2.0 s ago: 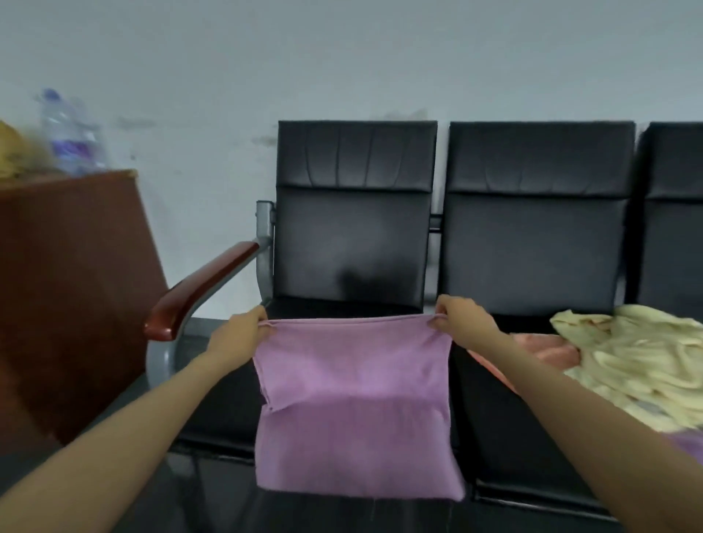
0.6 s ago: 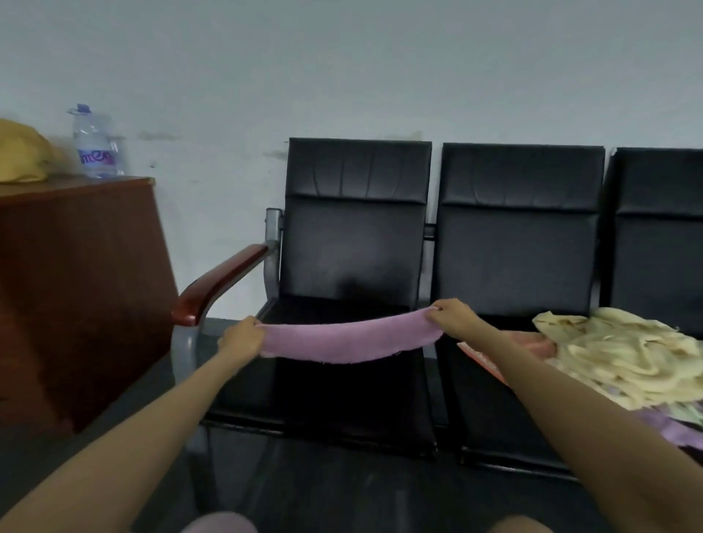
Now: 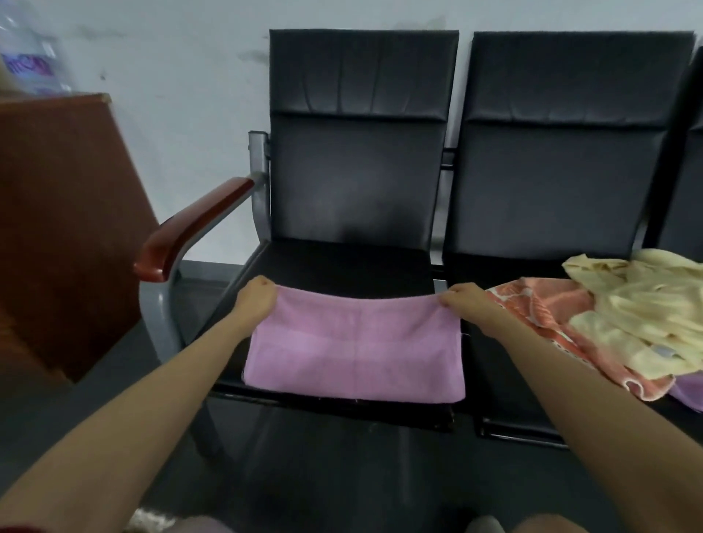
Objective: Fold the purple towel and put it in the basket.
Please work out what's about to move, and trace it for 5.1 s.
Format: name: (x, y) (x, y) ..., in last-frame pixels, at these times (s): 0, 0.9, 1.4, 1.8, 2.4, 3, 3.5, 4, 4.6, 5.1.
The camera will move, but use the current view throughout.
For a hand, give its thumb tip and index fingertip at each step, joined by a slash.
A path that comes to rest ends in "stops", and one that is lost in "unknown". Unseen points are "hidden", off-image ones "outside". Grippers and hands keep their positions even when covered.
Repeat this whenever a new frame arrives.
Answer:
pinkish purple towel: (356, 347) (356, 352) (343, 355) (341, 356) (331, 360) (347, 362) (350, 363) (346, 359) (345, 360) (359, 359)
left hand: (267, 288)/(275, 289) (352, 341)/(350, 324) (291, 341)/(281, 323) (268, 341)/(248, 350) (287, 305)/(298, 294) (356, 325)/(368, 316) (343, 335)/(340, 316) (331, 348)/(324, 327) (323, 345)/(304, 325) (335, 340)/(321, 348)
right hand: (441, 297)/(439, 302) (363, 337)/(361, 328) (389, 350)/(390, 325) (386, 352)/(390, 326) (356, 354)/(364, 329) (383, 367)/(378, 359) (384, 334)/(382, 352) (372, 350)/(385, 327) (362, 347)/(364, 326) (381, 341)/(406, 345)

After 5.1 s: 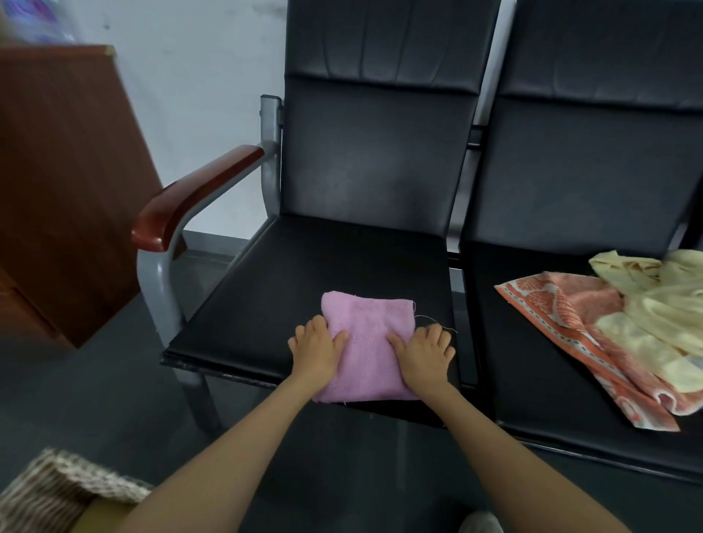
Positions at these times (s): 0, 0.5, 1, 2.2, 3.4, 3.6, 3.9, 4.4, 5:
pinkish purple towel: (367, 347) (382, 324) (394, 329) (402, 307) (43, 474) outside outside outside outside
left hand: (342, 326)/(328, 333) (344, 291)/(359, 289) (357, 318)/(358, 284) (353, 279)/(338, 267) outside/(22, 451) outside outside outside outside
right hand: (391, 330)/(418, 336) (424, 289)/(410, 284) (429, 309)/(413, 298) (445, 291)/(442, 282) (106, 460)/(110, 410) outside/(82, 496) outside outside outside

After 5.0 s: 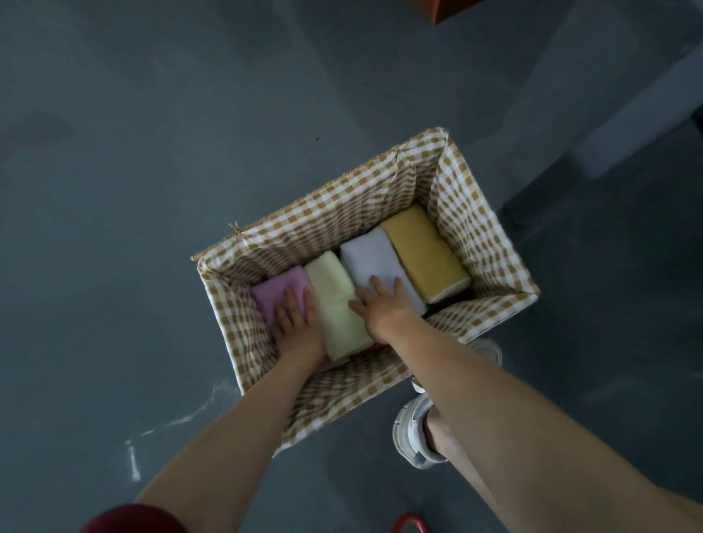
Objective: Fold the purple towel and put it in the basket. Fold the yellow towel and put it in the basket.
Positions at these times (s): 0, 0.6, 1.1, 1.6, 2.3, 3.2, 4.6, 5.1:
left hand: (337, 343)/(299, 289) (340, 315)/(329, 300) outside unknown
right hand: (374, 319)/(351, 298) (399, 310)/(385, 288) unknown

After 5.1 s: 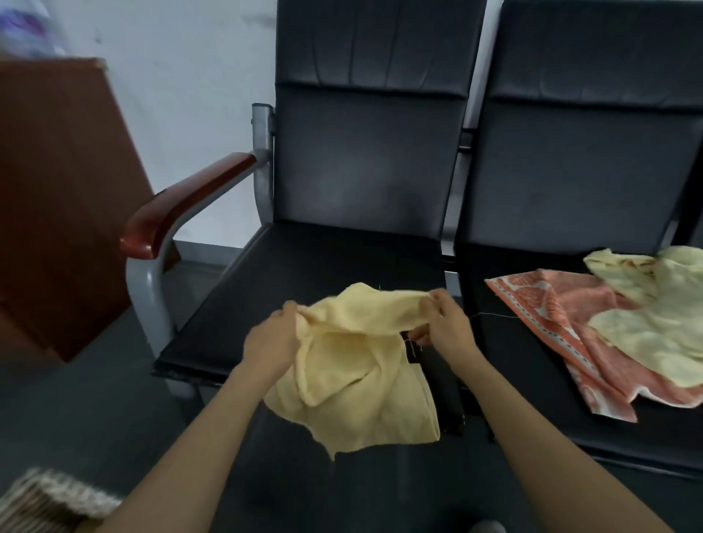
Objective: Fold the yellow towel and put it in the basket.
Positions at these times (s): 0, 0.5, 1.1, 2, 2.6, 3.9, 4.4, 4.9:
yellow towel with white tag: (351, 368) (347, 353) (331, 354) (358, 359) (337, 324) (333, 346) (343, 341) (347, 318)
left hand: (297, 328)/(297, 317) (303, 271)/(310, 278) (329, 347)/(324, 329) (338, 342)/(315, 318) (312, 284)/(288, 270) (212, 335)/(204, 338) (321, 361)/(291, 328) (329, 297)/(304, 270)
right hand: (428, 296)/(419, 300) (386, 245)/(378, 246) (364, 324)/(369, 308) (363, 341)/(383, 320) (342, 268)/(347, 248) (375, 354)/(380, 326) (373, 375)/(384, 330) (375, 297)/(384, 271)

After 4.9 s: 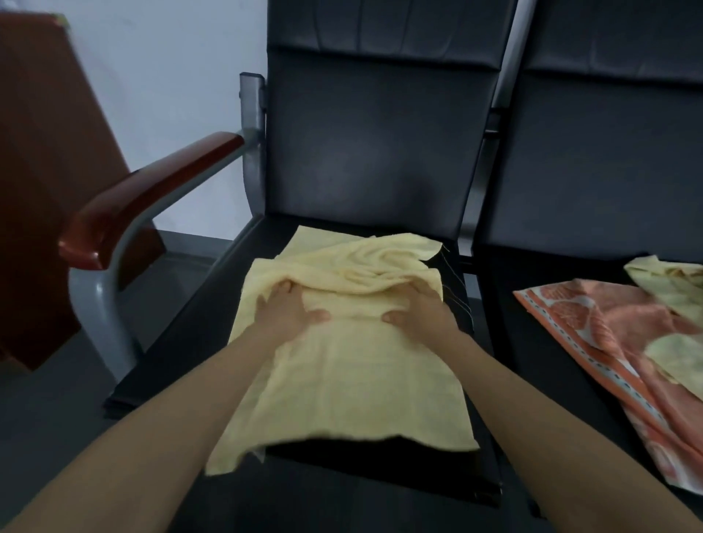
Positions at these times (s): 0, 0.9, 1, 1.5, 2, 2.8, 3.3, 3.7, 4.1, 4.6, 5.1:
yellow towel with white tag: (351, 346) (343, 325) (344, 320) (389, 335) (403, 516) (391, 402) (374, 400) (376, 413) (383, 447) outside (415, 426)
left hand: (329, 313)/(299, 277) (270, 383)/(267, 371) (269, 376)/(264, 375) (184, 235)/(216, 236) (158, 259)/(203, 285) (303, 275)/(302, 292) (312, 292)/(310, 291) (300, 313)/(296, 297) (255, 340)/(252, 345) (130, 293)/(105, 314) (155, 170)/(184, 151)
right hand: (384, 313)/(395, 280) (433, 372)/(433, 350) (435, 367)/(439, 361) (661, 201)/(638, 211) outside (488, 293)/(484, 305) (450, 304)/(453, 299) (455, 330)/(446, 318) (494, 365)/(486, 363) outside (699, 221)/outside

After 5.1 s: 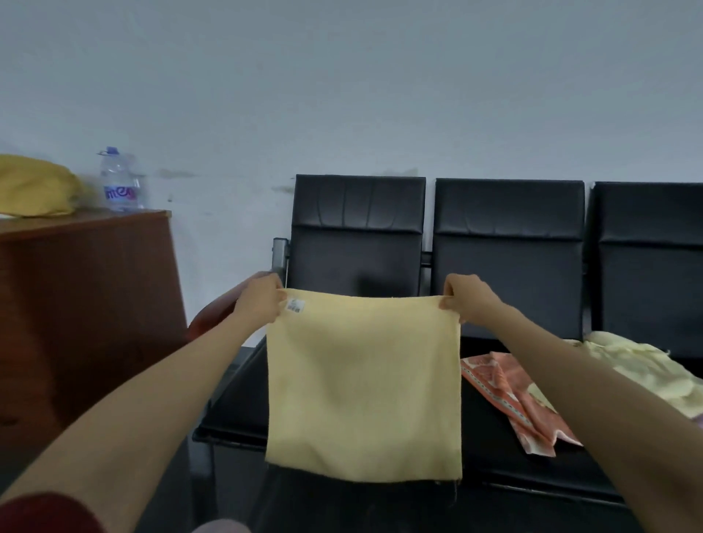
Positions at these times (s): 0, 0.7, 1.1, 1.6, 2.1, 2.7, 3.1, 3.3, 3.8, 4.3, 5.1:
yellow towel with white tag: (365, 385) (353, 364) (350, 421) (351, 416) (350, 413) (344, 416) (343, 415) (343, 415) (327, 415) (330, 412) (331, 418)
left hand: (276, 293)/(281, 287) (269, 353)/(274, 356) (272, 387)/(270, 394) (281, 373)/(285, 372) (347, 404)/(343, 392) (289, 402)/(260, 393) (290, 393)/(280, 396) (288, 379)/(291, 362) (331, 374)/(335, 364) (370, 403)/(370, 390) (322, 402)/(317, 386)
right hand: (447, 301)/(450, 301) (421, 355)/(423, 358) (418, 389)/(417, 391) (411, 379)/(409, 385) (355, 402)/(355, 387) (382, 411)/(388, 391) (381, 412)/(388, 392) (378, 411)/(385, 391) (330, 397)/(327, 397) (369, 414)/(364, 417) (335, 402)/(337, 387)

